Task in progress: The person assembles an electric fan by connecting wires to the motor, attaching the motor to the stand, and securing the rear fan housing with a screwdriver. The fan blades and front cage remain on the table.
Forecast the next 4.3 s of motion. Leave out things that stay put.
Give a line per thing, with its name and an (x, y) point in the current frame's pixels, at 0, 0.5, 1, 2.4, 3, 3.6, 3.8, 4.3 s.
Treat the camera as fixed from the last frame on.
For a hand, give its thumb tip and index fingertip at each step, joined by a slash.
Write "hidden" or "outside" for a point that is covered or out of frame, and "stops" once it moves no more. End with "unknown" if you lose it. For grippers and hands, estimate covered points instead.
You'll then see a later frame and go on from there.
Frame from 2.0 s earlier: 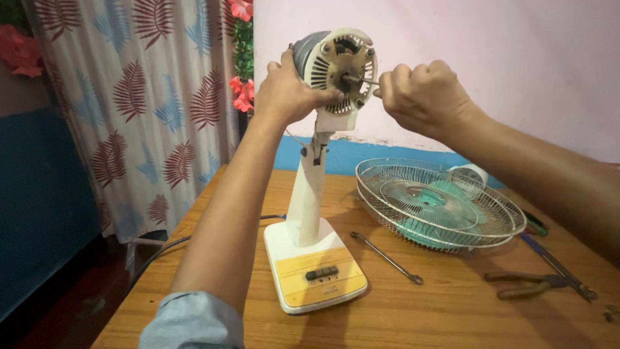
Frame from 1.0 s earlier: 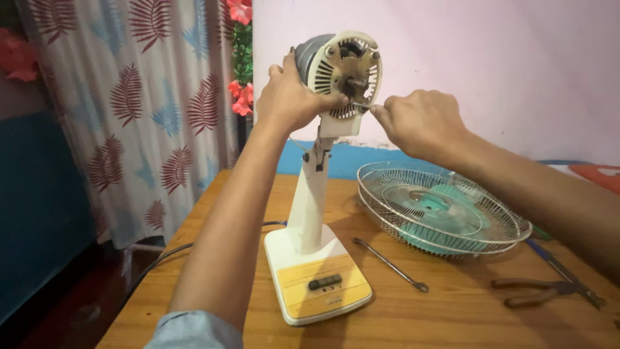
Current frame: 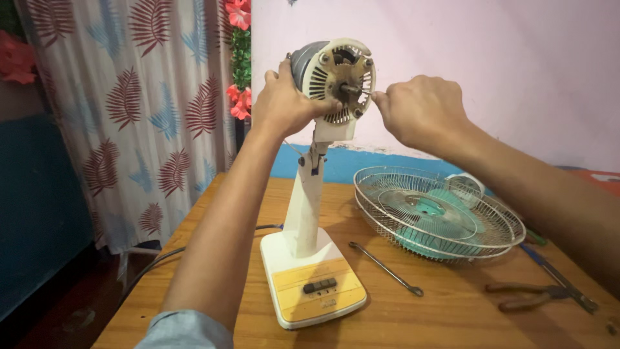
right hand: (375, 97)/(404, 121) (374, 101)/(402, 105) (373, 101)/(405, 106) (375, 103)/(404, 106) (377, 103)/(408, 113) (372, 96)/(402, 108) (371, 96)/(401, 110) (378, 98)/(399, 113)

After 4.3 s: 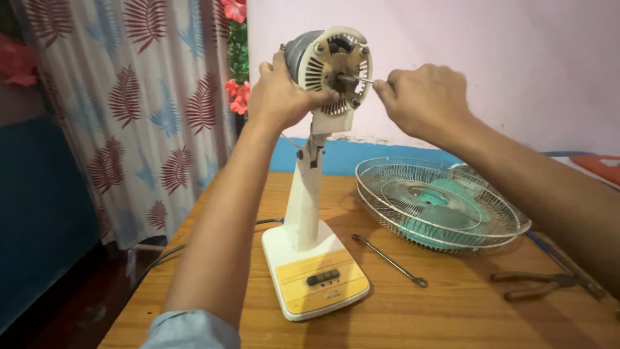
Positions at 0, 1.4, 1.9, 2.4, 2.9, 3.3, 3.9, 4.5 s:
green-handled screwdriver: (374, 82) (370, 84) (369, 84) (367, 85) (364, 84) stops
right hand: (376, 87)/(398, 102) (369, 87)/(401, 95) (370, 85)/(400, 103) (373, 86)/(392, 111) (367, 85)/(389, 100) (364, 88)/(389, 106) (366, 85)/(380, 119) (384, 86)/(384, 84)

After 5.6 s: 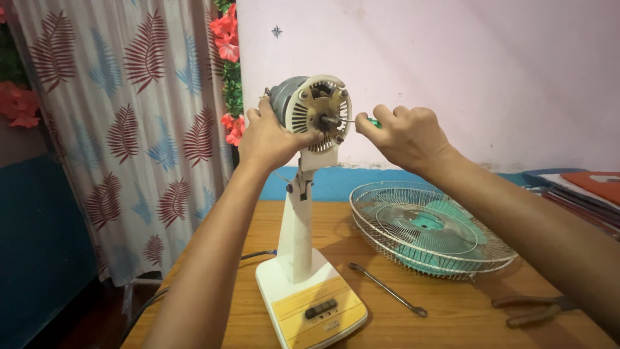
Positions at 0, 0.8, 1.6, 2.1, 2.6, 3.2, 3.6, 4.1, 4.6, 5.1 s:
green-handled screwdriver: (369, 122) (366, 119) (362, 122) (360, 119) (355, 123) (351, 120) (349, 118) (373, 146) (295, 265) (327, 201)
left hand: (321, 140)/(259, 96) (322, 138)/(258, 94) (321, 137)/(259, 94) (319, 138)/(260, 94) (320, 138)/(259, 95) (319, 138)/(264, 97) (320, 136)/(262, 95) (246, 148)/(249, 152) (257, 247)/(279, 235) (305, 215)/(310, 205)
right hand: (379, 125)/(366, 119) (375, 121)/(367, 119) (361, 130)/(364, 122) (358, 125)/(363, 121) (360, 134)/(372, 133) (367, 122)/(369, 124) (351, 120)/(364, 124) (366, 148)/(376, 152) (285, 276)/(290, 260) (313, 207)/(315, 208)

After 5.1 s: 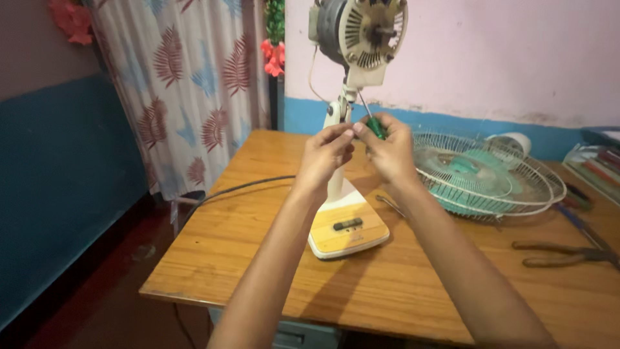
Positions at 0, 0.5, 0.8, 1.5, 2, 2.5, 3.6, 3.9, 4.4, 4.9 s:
green-handled screwdriver: (371, 120) (393, 25) (378, 22) (373, 17) (381, 13) (377, 15) (380, 18) (381, 15) (368, 26) (366, 26)
left hand: (348, 132)/(352, 125) (363, 38)/(337, 2) (354, 25)/outside (357, 28)/outside (359, 29)/outside (357, 31)/outside (359, 30)/outside (360, 31)/outside (355, 36)/outside (354, 38)/outside
right hand: (357, 125)/(358, 127) (381, 35)/(393, 14) (376, 29)/(380, 12) (371, 26)/(376, 6) (372, 30)/(383, 8) (372, 31)/(378, 11) (376, 34)/(380, 15) (384, 31)/(387, 7) (382, 34)/(373, 11) (383, 35)/(373, 12)

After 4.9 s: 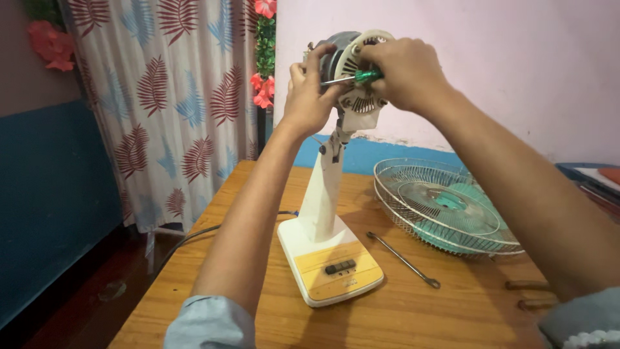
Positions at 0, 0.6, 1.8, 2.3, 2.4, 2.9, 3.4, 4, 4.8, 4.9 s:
green-handled screwdriver: (357, 77) (409, 90) (397, 86) (395, 85) (388, 82) (383, 83) (376, 80) (384, 87) (401, 82) (400, 81)
left hand: (346, 86)/(330, 46) (347, 79)/(327, 46) (347, 77)/(327, 47) (347, 79)/(327, 47) (347, 79)/(327, 47) (347, 80)/(328, 48) (346, 80)/(327, 49) (388, 101)/(402, 107) (389, 71)/(396, 86) (390, 71)/(396, 88)
right hand: (374, 85)/(364, 64) (403, 104)/(412, 94) (390, 83)/(397, 84) (390, 83)/(397, 85) (388, 80)/(398, 81) (384, 90)/(395, 78) (376, 78)/(403, 94) (387, 73)/(408, 74) (412, 95)/(424, 84) (409, 93)/(425, 86)

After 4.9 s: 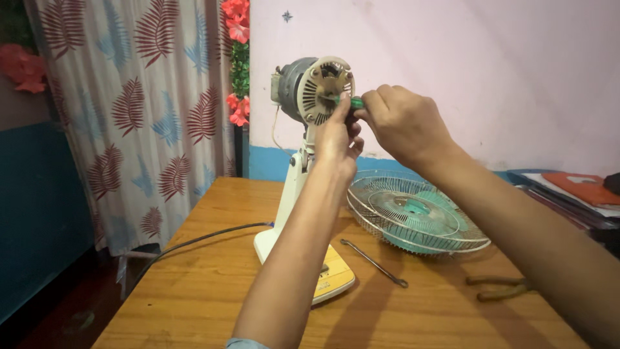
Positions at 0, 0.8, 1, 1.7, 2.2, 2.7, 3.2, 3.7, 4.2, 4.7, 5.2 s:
green-handled screwdriver: (353, 102) (340, 104) (349, 106) (338, 103) (342, 103) (340, 102) (342, 100) (338, 107) (337, 105) (335, 109) (341, 116)
left hand: (345, 94)/(351, 108) (348, 98)/(355, 115) (342, 101)/(360, 106) (343, 104)/(362, 109) (353, 108)/(362, 114) (344, 105)/(360, 102) (341, 112)/(355, 116) (326, 123)/(279, 69) (323, 124)/(285, 65) (320, 125)/(282, 63) (319, 125)/(280, 63)
right hand: (358, 112)/(370, 106) (366, 115)/(370, 105) (355, 114)/(371, 112) (356, 103)/(370, 121) (365, 111)/(378, 107) (358, 91)/(364, 122) (363, 105)/(371, 99) (354, 110)/(368, 113) (352, 113)/(366, 117) (339, 113)/(357, 125) (347, 111)/(350, 132)

